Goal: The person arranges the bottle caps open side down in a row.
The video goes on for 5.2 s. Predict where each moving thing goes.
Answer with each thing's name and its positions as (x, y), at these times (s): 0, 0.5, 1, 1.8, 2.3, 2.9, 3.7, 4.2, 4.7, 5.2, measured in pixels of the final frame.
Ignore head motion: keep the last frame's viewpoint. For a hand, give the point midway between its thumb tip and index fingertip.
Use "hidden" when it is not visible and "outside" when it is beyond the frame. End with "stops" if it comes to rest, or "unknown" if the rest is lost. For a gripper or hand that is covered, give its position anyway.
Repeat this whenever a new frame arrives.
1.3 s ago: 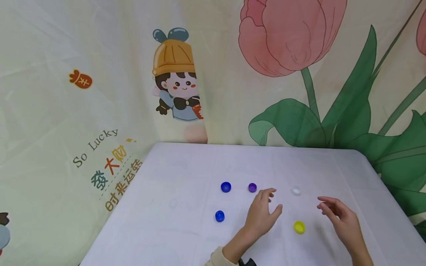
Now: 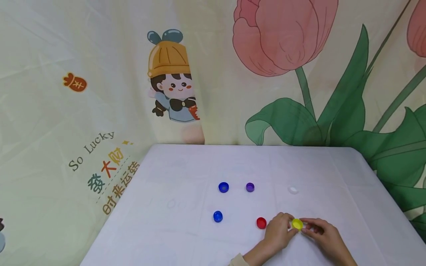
yellow bottle cap: (298, 224) (299, 223) (302, 214) (308, 207) stops
left hand: (283, 221) (285, 220) (288, 211) (294, 206) (290, 202) (289, 207) (289, 205) (292, 208) (292, 209) (289, 206)
right hand: (287, 221) (288, 219) (292, 211) (298, 205) stops

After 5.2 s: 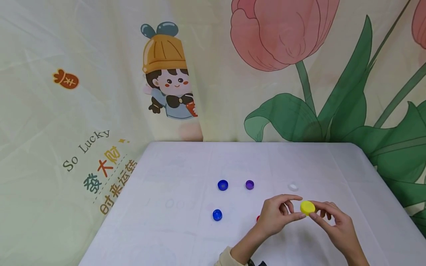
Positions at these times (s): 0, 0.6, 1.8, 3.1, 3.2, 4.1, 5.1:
yellow bottle cap: (308, 208) (307, 207) (302, 217) stops
left hand: (290, 205) (291, 205) (288, 214) (246, 194) (243, 195) (247, 217) (250, 212)
right hand: (296, 204) (296, 205) (293, 215) (280, 205) (275, 206) (253, 218) (254, 213)

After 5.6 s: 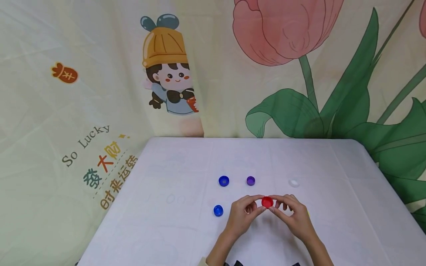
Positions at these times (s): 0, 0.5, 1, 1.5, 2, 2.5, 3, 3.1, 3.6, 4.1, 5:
red bottle cap: (267, 202) (269, 199) (268, 201) (267, 201) (266, 198) (268, 202) (268, 203) (268, 203) (267, 201) (266, 203) (266, 212)
left hand: (253, 201) (253, 197) (253, 200) (252, 200) (250, 197) (253, 201) (253, 201) (253, 201) (253, 201) (252, 203) (252, 210)
right hand: (257, 201) (259, 199) (259, 200) (258, 200) (259, 201) (258, 200) (257, 200) (258, 200) (257, 200) (257, 203) (256, 211)

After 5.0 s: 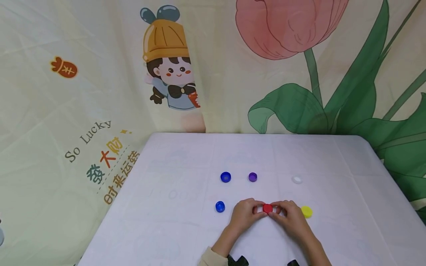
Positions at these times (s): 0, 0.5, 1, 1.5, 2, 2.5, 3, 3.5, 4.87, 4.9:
small blue bottle cap: (220, 207) (220, 207) (220, 207) (220, 207) (220, 207) (221, 207) (231, 197) (250, 191) stops
left hand: (254, 206) (253, 206) (247, 199) (214, 189) (208, 201) (209, 205) (220, 196) (236, 190) stops
right hand: (258, 207) (257, 207) (256, 203) (241, 193) (213, 203) (212, 205) (221, 196) (240, 190) (243, 195) (243, 195)

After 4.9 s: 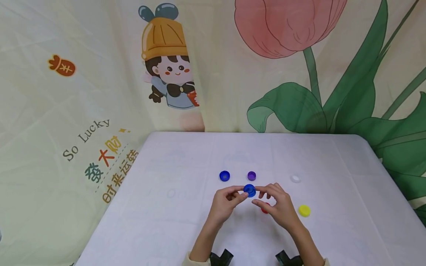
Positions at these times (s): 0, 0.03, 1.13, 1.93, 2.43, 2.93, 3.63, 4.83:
small blue bottle cap: (250, 191) (250, 190) (251, 193) (246, 191) (233, 191) (227, 200) (227, 202) (228, 205)
left hand: (236, 191) (236, 190) (238, 193) (233, 192) (221, 193) (214, 201) (213, 202) (212, 175)
right hand: (241, 194) (241, 194) (242, 194) (237, 191) (224, 192) (217, 200) (218, 200) (216, 175)

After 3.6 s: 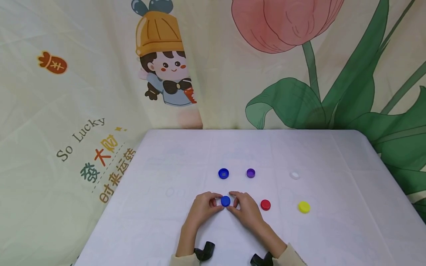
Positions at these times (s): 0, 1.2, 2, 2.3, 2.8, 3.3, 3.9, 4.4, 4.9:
larger dark blue bottle cap: (223, 174) (224, 174) (232, 167) (243, 175) (250, 187) (253, 188) (253, 189) (253, 188) (255, 194)
left hand: (212, 200) (211, 173) (220, 166) (229, 174) (235, 186) (235, 185) (236, 188) (237, 188) (238, 192)
right hand: (217, 198) (215, 173) (223, 166) (232, 173) (240, 185) (242, 186) (243, 187) (242, 196) (243, 191)

